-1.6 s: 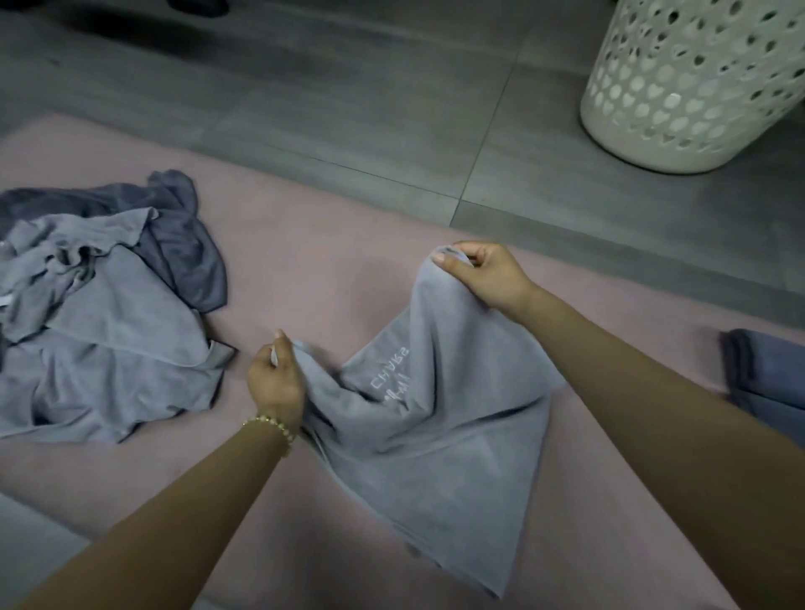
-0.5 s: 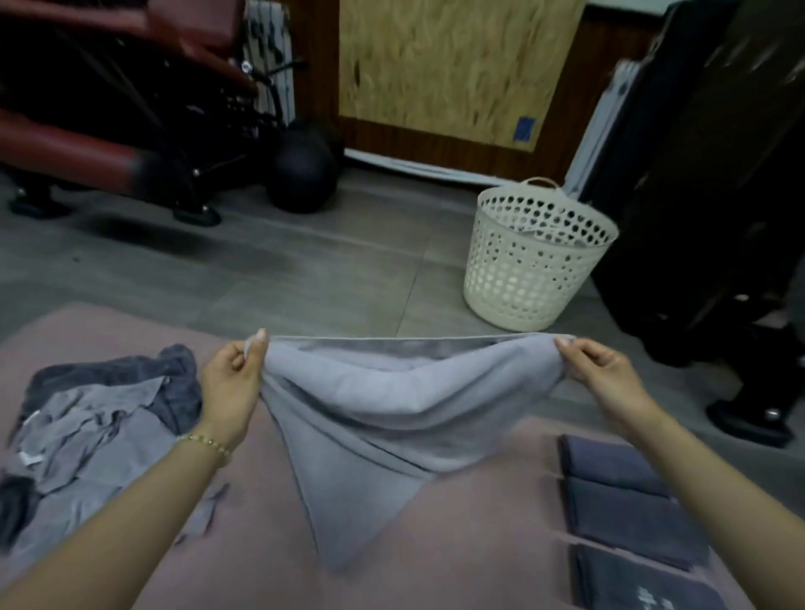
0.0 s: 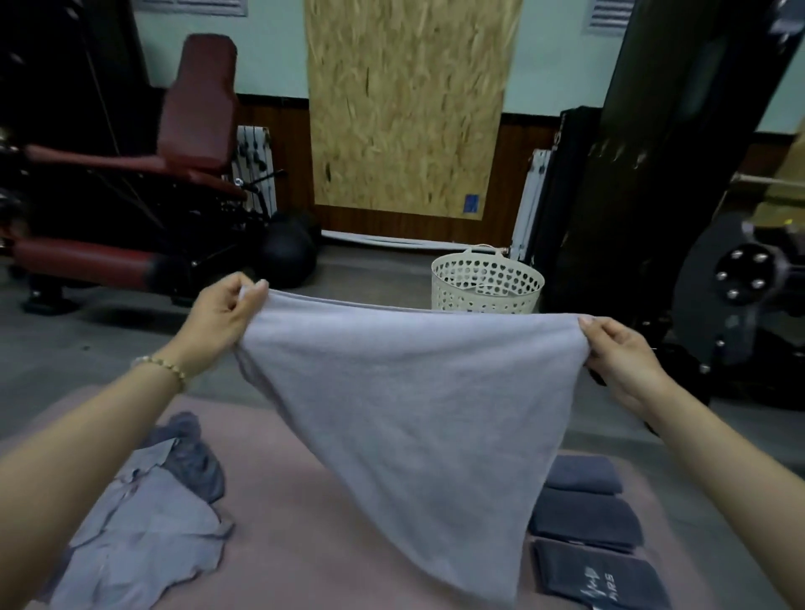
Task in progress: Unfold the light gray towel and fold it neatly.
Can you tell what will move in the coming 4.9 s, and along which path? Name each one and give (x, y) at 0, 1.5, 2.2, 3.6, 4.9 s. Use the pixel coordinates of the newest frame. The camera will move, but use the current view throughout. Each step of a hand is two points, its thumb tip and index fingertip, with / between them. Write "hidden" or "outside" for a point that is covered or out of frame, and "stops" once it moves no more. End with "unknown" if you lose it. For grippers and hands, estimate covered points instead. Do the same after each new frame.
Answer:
light gray towel: (428, 421) (379, 552) (376, 563) (380, 541) (382, 533)
left hand: (268, 280)/(259, 303) (291, 541)/(285, 548) (309, 485)/(309, 491) (302, 518)/(294, 537) (336, 524)/(327, 517)
right hand: (580, 317)/(565, 323) (469, 547)/(470, 547) (454, 497)/(461, 510) (449, 513)/(456, 525) (403, 545)/(408, 524)

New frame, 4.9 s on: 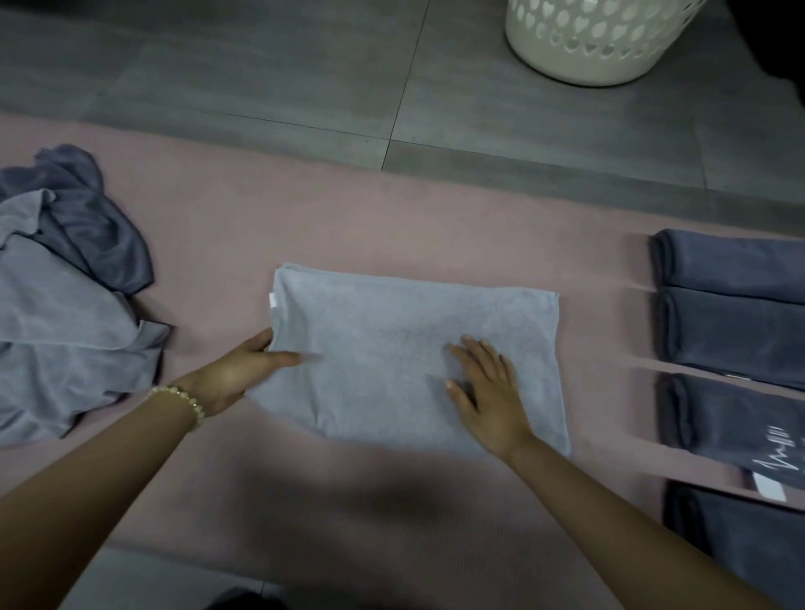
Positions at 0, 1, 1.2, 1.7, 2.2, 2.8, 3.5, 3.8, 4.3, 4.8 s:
light gray towel: (413, 361) (516, 367) (515, 364) (535, 369) (482, 291) (476, 358) (475, 346) (478, 401) (473, 376) (473, 393)
left hand: (323, 359)/(314, 330) (496, 336)/(482, 291) (510, 315)/(483, 278) (510, 323)/(507, 324) (433, 275)/(432, 285) (402, 409)/(395, 352) (426, 405)/(428, 373) (434, 388)/(388, 396) (387, 338)/(393, 358) (389, 351)/(380, 376)
right hand: (449, 379)/(455, 340) (543, 344)/(547, 358) (550, 347)/(557, 373) (550, 361)/(563, 371) (501, 328)/(467, 338) (518, 404)/(526, 370) (482, 415)/(471, 373) (485, 423)/(492, 428) (536, 358)/(521, 369) (532, 375)/(542, 381)

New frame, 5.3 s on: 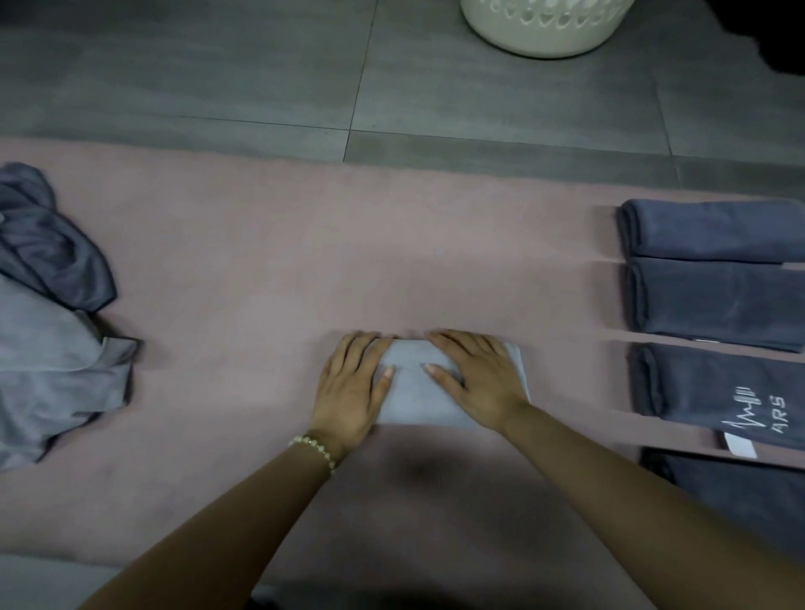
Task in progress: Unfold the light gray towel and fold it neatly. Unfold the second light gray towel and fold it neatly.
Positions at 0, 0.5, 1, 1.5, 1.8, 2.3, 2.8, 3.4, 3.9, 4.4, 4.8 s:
light gray towel: (419, 384) (430, 393) (416, 396) (502, 405) (603, 361) (755, 201) (705, 218) (731, 214) stops
light gray towel: (53, 367) (53, 367) (53, 367) (53, 367) (53, 367) (53, 367) (53, 367) (53, 367) (53, 367) outside hidden
left hand: (390, 364)/(387, 341) (364, 370)/(357, 405) (416, 364)/(406, 349) (549, 359)/(552, 330) (624, 326)/(642, 354) (723, 206)/(677, 188) (656, 228)/(628, 210) (319, 340)/(312, 313) (91, 402)/(63, 370) (106, 377)/(94, 378) (111, 218)/(83, 236)
right hand: (430, 361)/(429, 333) (418, 366)/(435, 350) (425, 356)/(430, 354) (551, 302)/(526, 304) (716, 293)/(697, 292) outside (794, 229)/outside (471, 284)/(483, 237) (237, 394)/(238, 345) (193, 428)/(233, 369) (108, 337)/(228, 256)

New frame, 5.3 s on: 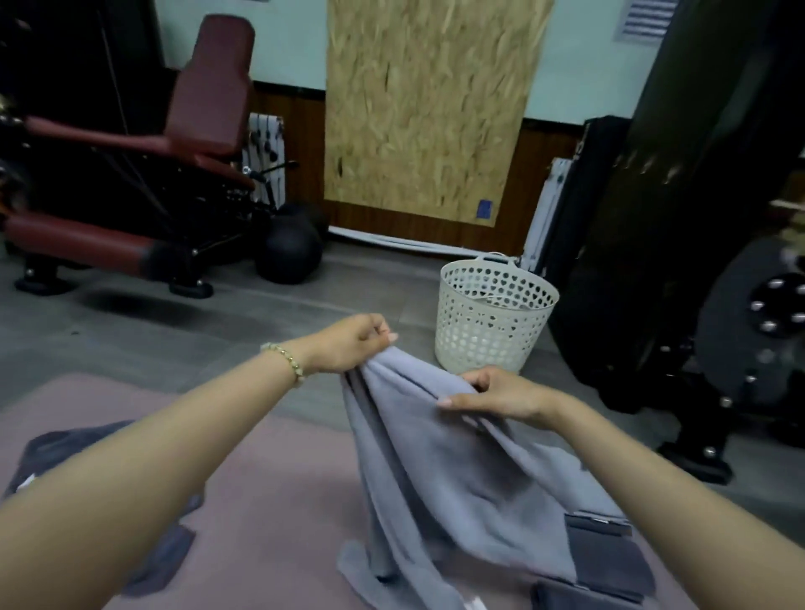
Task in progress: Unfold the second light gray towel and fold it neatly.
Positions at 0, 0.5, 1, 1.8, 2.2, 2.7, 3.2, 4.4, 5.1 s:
light gray towel: (447, 478) (474, 481) (416, 521) (411, 465) (393, 570) (398, 566) (426, 550) (511, 601) (474, 575)
left hand: (399, 333)/(385, 346) (437, 360)/(420, 375) (403, 432)/(370, 449) (392, 414)/(378, 432) (373, 510)/(370, 529) (454, 490)/(447, 478) (505, 465)/(501, 480) (473, 540)/(467, 518) (351, 518)/(355, 538)
right hand: (433, 406)/(455, 415) (583, 436)/(606, 453) (522, 434)/(519, 451) (499, 430)/(504, 461) (470, 568)/(468, 575) (458, 551)/(458, 552) (480, 536)/(474, 532) (587, 602)/(603, 583) (388, 509)/(410, 487)

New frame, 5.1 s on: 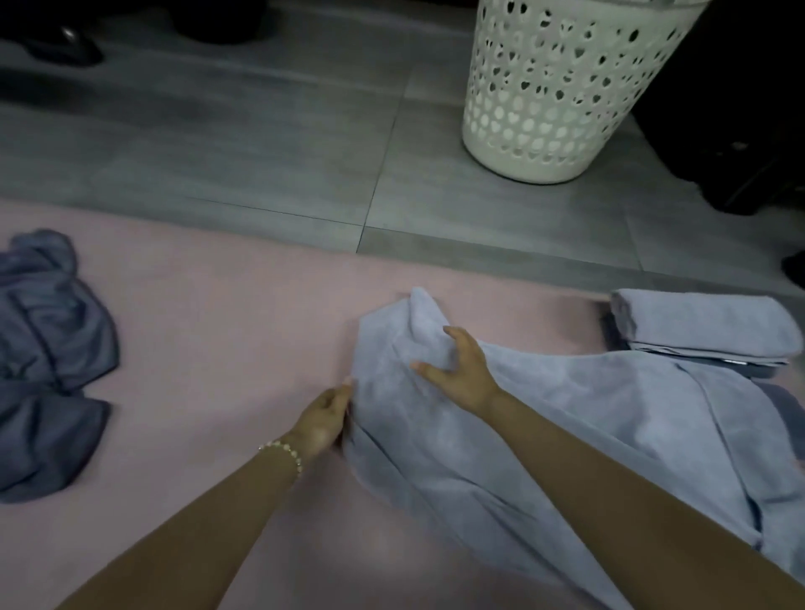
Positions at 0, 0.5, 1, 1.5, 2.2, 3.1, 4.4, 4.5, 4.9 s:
light gray towel: (553, 453) (529, 455) (607, 513) (629, 490) (393, 405) (399, 433) (771, 569) (758, 567) (659, 516)
left hand: (352, 379)/(362, 404) (383, 326)/(389, 343) (486, 484)/(470, 501) (454, 428)/(434, 431) (175, 256)/(182, 268) (182, 423)/(193, 437) (776, 337)/(778, 370) (773, 389)/(781, 419) (753, 457)/(760, 486)
right hand: (411, 364)/(442, 329) (419, 325)/(434, 356) (558, 457)/(560, 480) (463, 455)/(481, 470) (306, 245)/(313, 234) (184, 582)/(185, 576) outside outside outside

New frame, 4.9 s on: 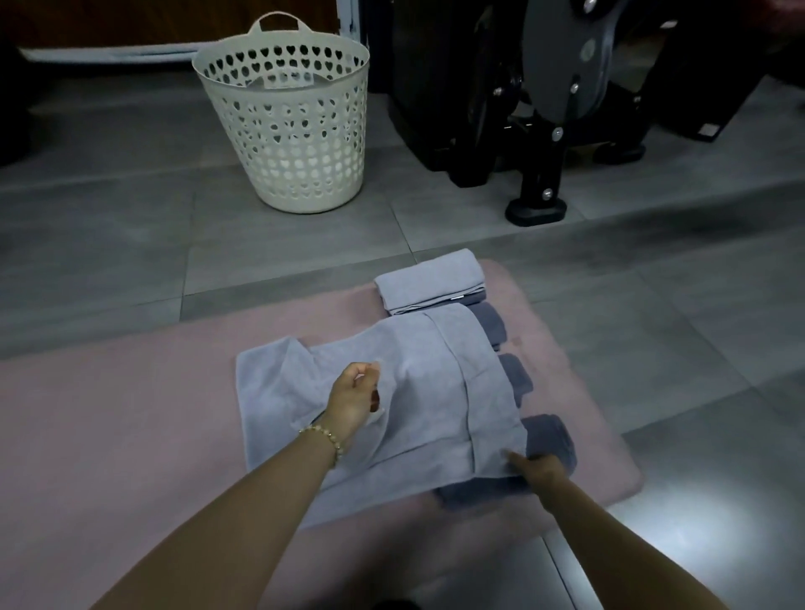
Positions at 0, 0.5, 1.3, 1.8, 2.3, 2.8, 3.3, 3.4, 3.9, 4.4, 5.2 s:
light gray towel: (396, 415) (259, 456) outside outside outside (129, 386) (228, 461) (232, 463) (252, 449) (246, 458) (255, 477)
left hand: (377, 362)/(380, 377) (161, 289)/(172, 309) outside outside outside outside (137, 419)/(124, 442) (156, 438)/(150, 451) (214, 455)/(216, 442) (195, 454)/(199, 449) (215, 475)/(218, 484)
right hand: (505, 451)/(518, 469) (373, 329)/(372, 324) outside outside outside/(22, 510) (127, 179)/(156, 199) (204, 427)/(203, 423) (229, 436)/(233, 426) (271, 506)/(273, 489) (249, 396)/(262, 412) (288, 459)/(330, 461)

